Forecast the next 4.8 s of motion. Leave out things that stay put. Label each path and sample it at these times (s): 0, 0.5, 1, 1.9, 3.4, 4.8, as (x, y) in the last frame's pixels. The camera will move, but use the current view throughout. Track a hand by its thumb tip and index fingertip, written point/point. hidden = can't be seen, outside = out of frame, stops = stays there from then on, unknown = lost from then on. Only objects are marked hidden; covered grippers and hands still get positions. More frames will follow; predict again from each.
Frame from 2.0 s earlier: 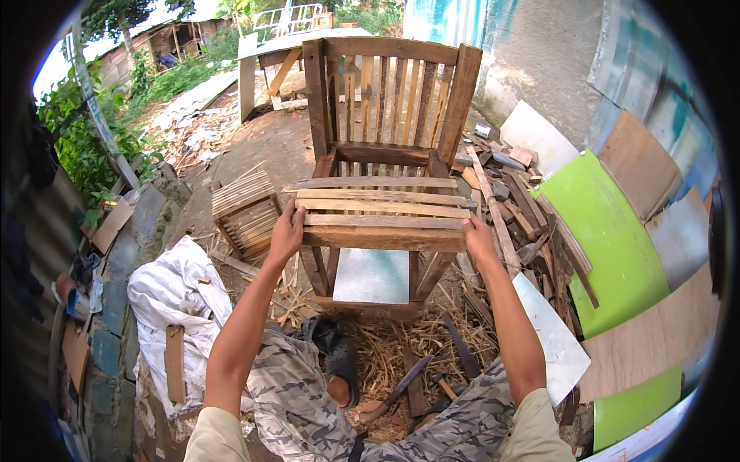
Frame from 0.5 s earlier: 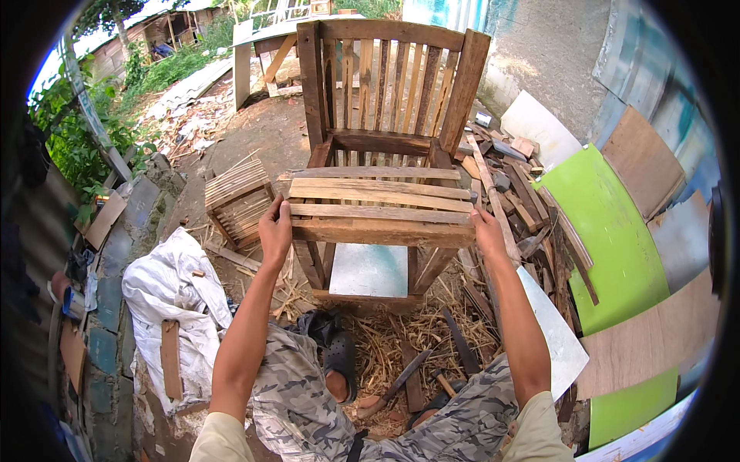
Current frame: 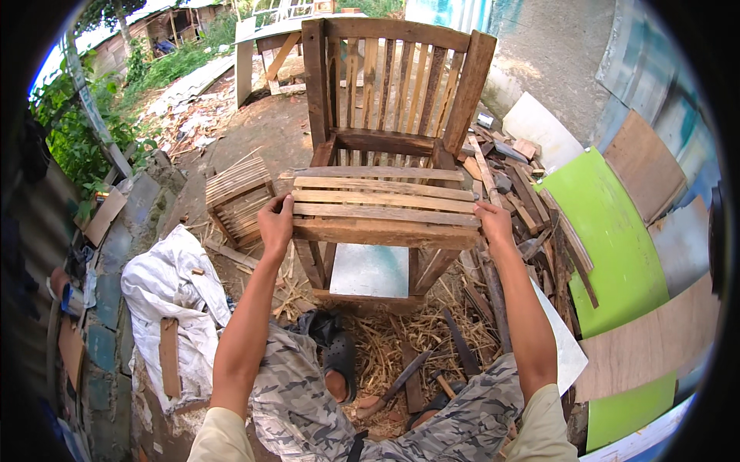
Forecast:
grey-brown wooden slat: (385, 211) (385, 211) (385, 211) (385, 211) (393, 222) (372, 354)
weathered grey wooden slat: (376, 172) (376, 172) (380, 174) (384, 176) (392, 176) (392, 176)
left hand: (289, 196)/(288, 193) (293, 182)/(289, 182) (297, 169)/(297, 171) (297, 175)/(298, 179) (327, 189)/(322, 177) (376, 357)/(374, 355)
right hand: (475, 206)/(476, 203) (472, 196)/(471, 196) (464, 178)/(466, 176) (469, 190)/(467, 186) (502, 203)/(495, 206) (429, 392)/(432, 390)

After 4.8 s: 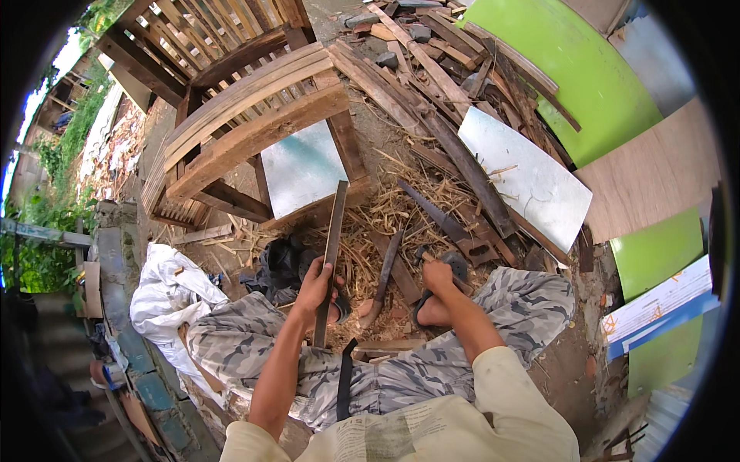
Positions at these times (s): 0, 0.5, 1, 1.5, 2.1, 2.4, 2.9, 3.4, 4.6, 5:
grey-brown wooden slat: (331, 261) (328, 271) (334, 258) (342, 262) (360, 255) (386, 236) (392, 179) (390, 200) (379, 231) (376, 225)
wooden-handled hammer: (429, 259) (443, 270) (464, 252) (460, 260) stops
machete: (385, 275) (385, 275) (385, 275) (385, 275) (386, 269) (419, 249) (426, 145) (340, 249) (364, 261) (377, 229)
left hand: (333, 264)/(335, 262) (333, 274)/(335, 275) (340, 256)/(342, 260) (344, 265)/(349, 269) (360, 263)/(364, 267) (373, 254)/(382, 260) (371, 223)/(379, 223) (384, 270)/(382, 273) (370, 282)/(375, 279) (370, 280)/(375, 278)
right hand: (426, 274)/(429, 270) (423, 275)/(428, 266) (469, 260)/(473, 259) (390, 301)/(396, 307) (373, 308)/(379, 310) (425, 267)/(427, 274) (463, 219)/(477, 221) (402, 261)/(414, 255) (419, 263)/(429, 256) (424, 253)/(434, 251)

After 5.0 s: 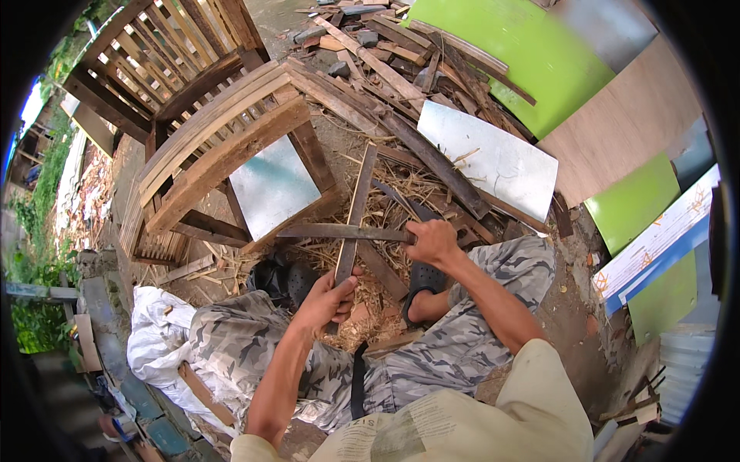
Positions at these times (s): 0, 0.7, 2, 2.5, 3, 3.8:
grey-brown wooden slat: (351, 231) (353, 232) (362, 230) (363, 237) (347, 257) (345, 273)
machete: (353, 232) (347, 259) (377, 188) (366, 193) (345, 214) (337, 249)
left hand: (356, 282)/(360, 279) (359, 276)/(367, 271) (355, 274)/(371, 277) (357, 279)/(372, 286) (349, 252)/(362, 268) (353, 265)/(362, 275)
right hand: (402, 248)/(411, 245) (403, 253)/(414, 247) (428, 211)/(441, 206) (427, 213)/(438, 204) (412, 228)/(421, 218) (403, 249)/(412, 240)

